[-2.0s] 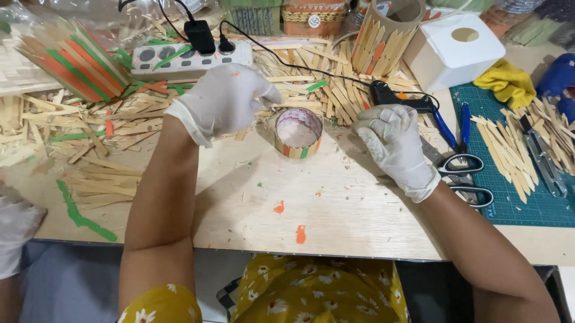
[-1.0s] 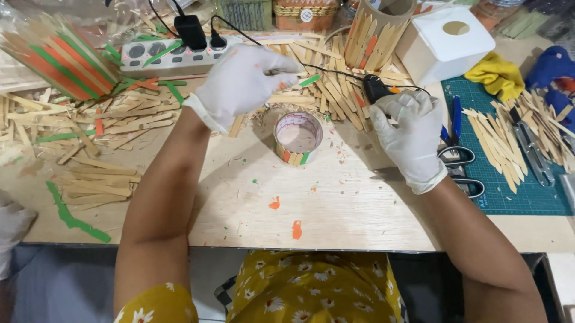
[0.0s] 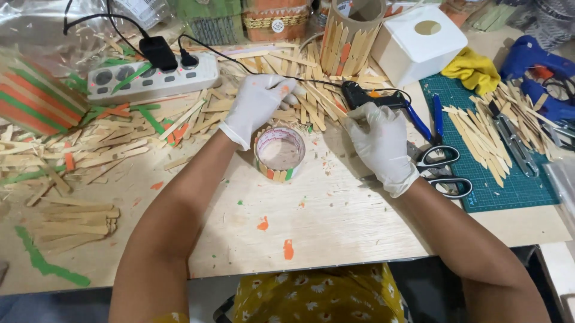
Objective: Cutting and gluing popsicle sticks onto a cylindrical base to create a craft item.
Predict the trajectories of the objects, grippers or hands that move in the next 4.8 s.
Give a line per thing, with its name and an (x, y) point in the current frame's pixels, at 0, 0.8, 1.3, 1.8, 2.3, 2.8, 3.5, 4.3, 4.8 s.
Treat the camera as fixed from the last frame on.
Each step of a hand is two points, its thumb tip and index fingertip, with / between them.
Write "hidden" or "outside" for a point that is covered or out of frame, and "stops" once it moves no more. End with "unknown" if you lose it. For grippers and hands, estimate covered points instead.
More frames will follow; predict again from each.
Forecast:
black and white scissors: (433, 173) (433, 173) (433, 173) (433, 173) (433, 173) (433, 173) (433, 173) (414, 175) (418, 174)
plain wooden popsicle stick: hidden hidden hidden hidden hidden hidden (307, 97) (310, 104) (326, 126)
left hand: (295, 83)/(298, 83) (293, 97)/(291, 89) (281, 92)/(283, 85) (277, 91)/(278, 84) (278, 88)/(279, 83) (279, 90)/(282, 85) (306, 101)/(306, 96) (311, 99)/(325, 91) (329, 116)/(340, 118)
right hand: (347, 123)/(351, 118) (370, 112)/(374, 100) (337, 138)/(338, 119) (338, 129)/(342, 119) (334, 122)/(339, 118) (335, 118)/(342, 116) (330, 127)/(334, 130) (433, 185)/(426, 155) (442, 184)/(434, 159)

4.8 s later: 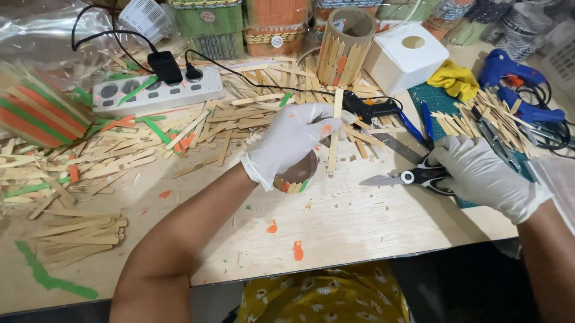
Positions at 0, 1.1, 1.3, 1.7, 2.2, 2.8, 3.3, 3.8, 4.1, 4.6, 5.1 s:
black and white scissors: (414, 177) (356, 144) (356, 149) (356, 147) (356, 150) (363, 138) (352, 151) (351, 153) (351, 152) (350, 151) (374, 130)
plain wooden popsicle stick: (335, 130) (333, 140) (336, 143) (338, 144) (336, 146) (320, 113) (326, 141) (330, 149) (329, 150) (332, 149) (333, 129)
left hand: (337, 121)/(348, 123) (344, 132)/(338, 117) (345, 135)/(338, 119) (347, 137)/(342, 121) (346, 139)/(341, 124) (320, 118)/(334, 112) (338, 128)/(334, 117) (339, 139)/(329, 124) (339, 139)/(331, 124) (342, 140)/(333, 125) (331, 118)/(321, 112)
right hand: (439, 184)/(430, 161) (346, 170)/(352, 173) (346, 174)/(354, 177) (349, 172)/(357, 175) (346, 170)/(362, 173) (351, 160)/(353, 173) (346, 174)/(345, 179) (347, 175)/(344, 179) (341, 174)/(346, 177) (345, 171)/(354, 182) (344, 163)/(348, 161)

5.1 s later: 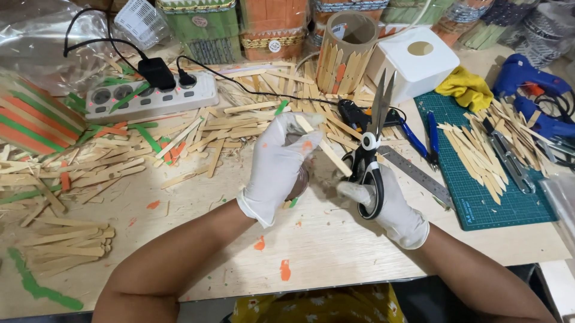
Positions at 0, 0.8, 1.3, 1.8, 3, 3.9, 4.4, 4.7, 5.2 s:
black and white scissors: (370, 146) (408, 130) (401, 134) (376, 146) (346, 164) (355, 156) (351, 170) (347, 175) (348, 174)
plain wooden popsicle stick: (323, 146) (343, 173) (345, 172) (319, 156) (321, 160) (319, 136) (320, 150) (324, 173) (324, 174)
left hand: (321, 134)/(312, 128) (328, 176)/(336, 166) (333, 181)/(335, 178) (334, 152)/(326, 142) (335, 148)/(326, 135) (326, 138)/(328, 130) (328, 143)/(328, 139) (337, 161)/(333, 146) (341, 161)/(334, 145)
right hand: (336, 180)/(341, 178) (362, 151)/(367, 146) (355, 159)/(364, 152) (354, 176)/(358, 170) (331, 192)/(345, 197) (336, 182)/(346, 201) (322, 200)/(330, 197) (329, 201)/(333, 194) (330, 201)/(339, 199)

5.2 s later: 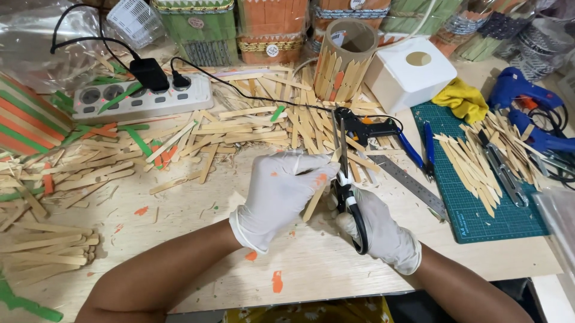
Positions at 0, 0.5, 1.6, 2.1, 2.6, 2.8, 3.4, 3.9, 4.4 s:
black and white scissors: (344, 184) (345, 177) (388, 141) (344, 175) (341, 175) (340, 175) (338, 174) stops
plain wooden popsicle stick: (321, 186) (320, 182) (348, 135) (335, 130) (337, 141) stops
left hand: (338, 173)/(331, 156) (334, 166)/(328, 150) (322, 164)/(329, 155) (308, 150)/(315, 136) (311, 160)/(316, 145) (311, 161)/(316, 147) (319, 155)/(322, 150) (317, 157)/(321, 148) (317, 163)/(322, 151)
right hand: (325, 212)/(334, 208) (330, 197)/(340, 206) (364, 168)/(356, 172) (328, 209)/(338, 211) (328, 207)/(345, 212) (327, 206)/(343, 212) (327, 205)/(343, 209) (326, 209)/(341, 211) (329, 207)/(341, 217)

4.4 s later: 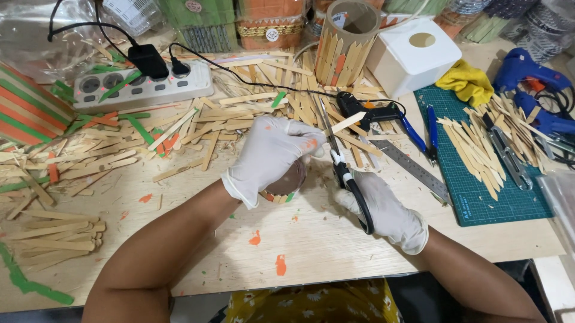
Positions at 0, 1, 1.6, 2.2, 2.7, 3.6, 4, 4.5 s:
black and white scissors: (339, 162) (341, 163) (373, 239) (392, 242) (364, 229) (354, 227) (354, 225) (367, 213)
plain wooden popsicle stick: (341, 125) (340, 127) (350, 213) (347, 216) (333, 181) (339, 195) (337, 195) (327, 188)
left hand: (320, 147)/(325, 134) (324, 145)/(324, 138) (352, 213)/(357, 228) (342, 223)/(351, 219) (326, 199)/(335, 184) (331, 216)/(338, 194) (329, 216)/(335, 193) (315, 202)/(326, 195)
right hand: (332, 192)/(344, 201) (333, 190)/(348, 205) (378, 260)/(383, 278) (396, 274)/(398, 290) (352, 260)/(352, 243) (355, 262)/(344, 259) (352, 259)/(349, 260) (363, 252)/(352, 261)

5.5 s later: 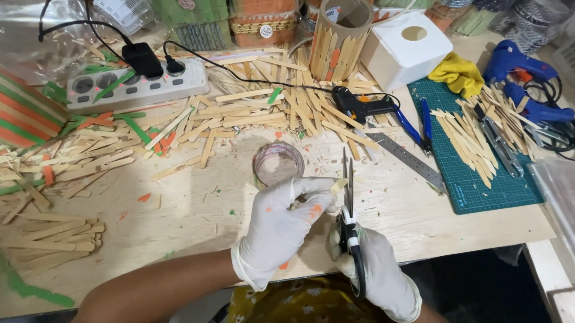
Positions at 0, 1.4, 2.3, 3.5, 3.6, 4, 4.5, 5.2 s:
black and white scissors: (349, 223) (346, 227) (382, 201) (404, 148) (401, 163) (392, 179) (369, 205) (357, 209)
plain wooden popsicle stick: (337, 187) (336, 197) (340, 198) (370, 178) (375, 193) hidden hidden hidden
short pointed popsicle stick piece: (351, 176) (351, 176) (351, 176) (351, 176) (351, 176) (344, 176) (334, 177) (337, 178)
left hand: (327, 199)/(330, 187) (322, 213)/(333, 191) (333, 207)/(334, 203) (367, 265)/(396, 260) (364, 246)/(389, 230) (351, 221)/(355, 205) (331, 195)/(335, 181) (331, 198)/(332, 177)
right hand: (345, 260)/(338, 255) (348, 263)/(334, 262) (369, 230)/(368, 240) (381, 187)/(386, 178) (386, 199)/(395, 193) (370, 212)/(371, 204) (366, 243)/(358, 226) (357, 247)/(356, 243)

